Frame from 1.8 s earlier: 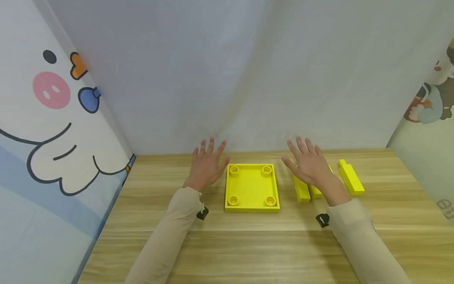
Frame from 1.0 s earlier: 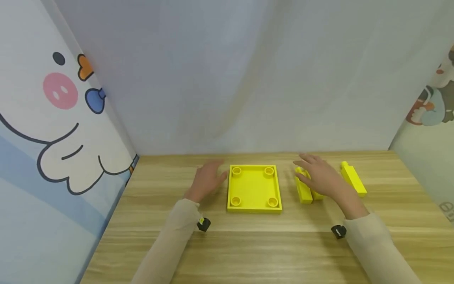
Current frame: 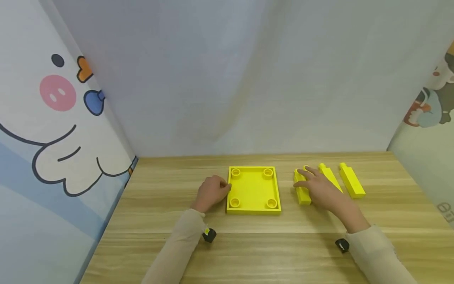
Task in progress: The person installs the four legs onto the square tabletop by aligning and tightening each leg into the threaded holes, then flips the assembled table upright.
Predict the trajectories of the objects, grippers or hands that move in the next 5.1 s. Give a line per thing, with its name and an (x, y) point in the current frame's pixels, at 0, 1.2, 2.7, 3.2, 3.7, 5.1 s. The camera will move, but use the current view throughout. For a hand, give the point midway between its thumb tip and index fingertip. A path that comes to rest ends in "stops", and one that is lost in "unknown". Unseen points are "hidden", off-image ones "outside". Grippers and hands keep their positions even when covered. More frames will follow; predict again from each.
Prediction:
yellow table leg: (302, 188) (298, 180) (244, 157) (237, 157) (234, 160) (235, 161)
right hand: (298, 185) (290, 178) (241, 156) (235, 155) (233, 158) (238, 162)

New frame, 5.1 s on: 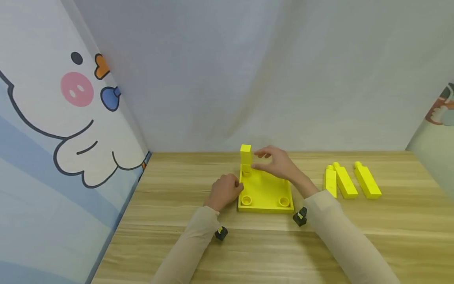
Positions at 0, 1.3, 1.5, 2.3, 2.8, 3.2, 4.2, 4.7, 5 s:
left hand: (236, 186) (236, 186) (236, 186) (236, 167) (243, 151) (243, 148) stops
right hand: (250, 159) (281, 180) stops

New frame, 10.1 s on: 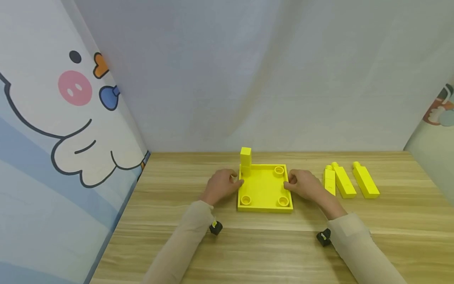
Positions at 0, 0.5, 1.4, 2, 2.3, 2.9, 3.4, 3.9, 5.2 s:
yellow table leg: (330, 181) (330, 181) (330, 181) (331, 184) (332, 183) (333, 182) (333, 174) (326, 167) (294, 155)
right hand: (281, 182) (281, 182) (309, 174) (322, 184) (324, 185) (327, 188) (326, 176) (318, 163) (290, 152)

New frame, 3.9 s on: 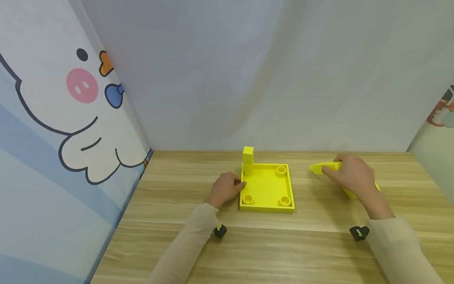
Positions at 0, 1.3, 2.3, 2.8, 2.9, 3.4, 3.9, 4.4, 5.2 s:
yellow table leg: (328, 167) (297, 155) (288, 160) (283, 159) stops
right hand: (320, 163) (293, 152) (282, 158) (276, 153) (277, 152) (278, 152) stops

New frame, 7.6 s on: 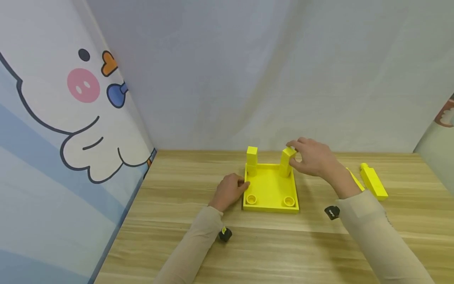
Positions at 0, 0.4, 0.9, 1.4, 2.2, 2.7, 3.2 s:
right hand: (283, 152) (284, 154) (283, 154) (292, 156) (327, 171) (342, 178) (345, 187)

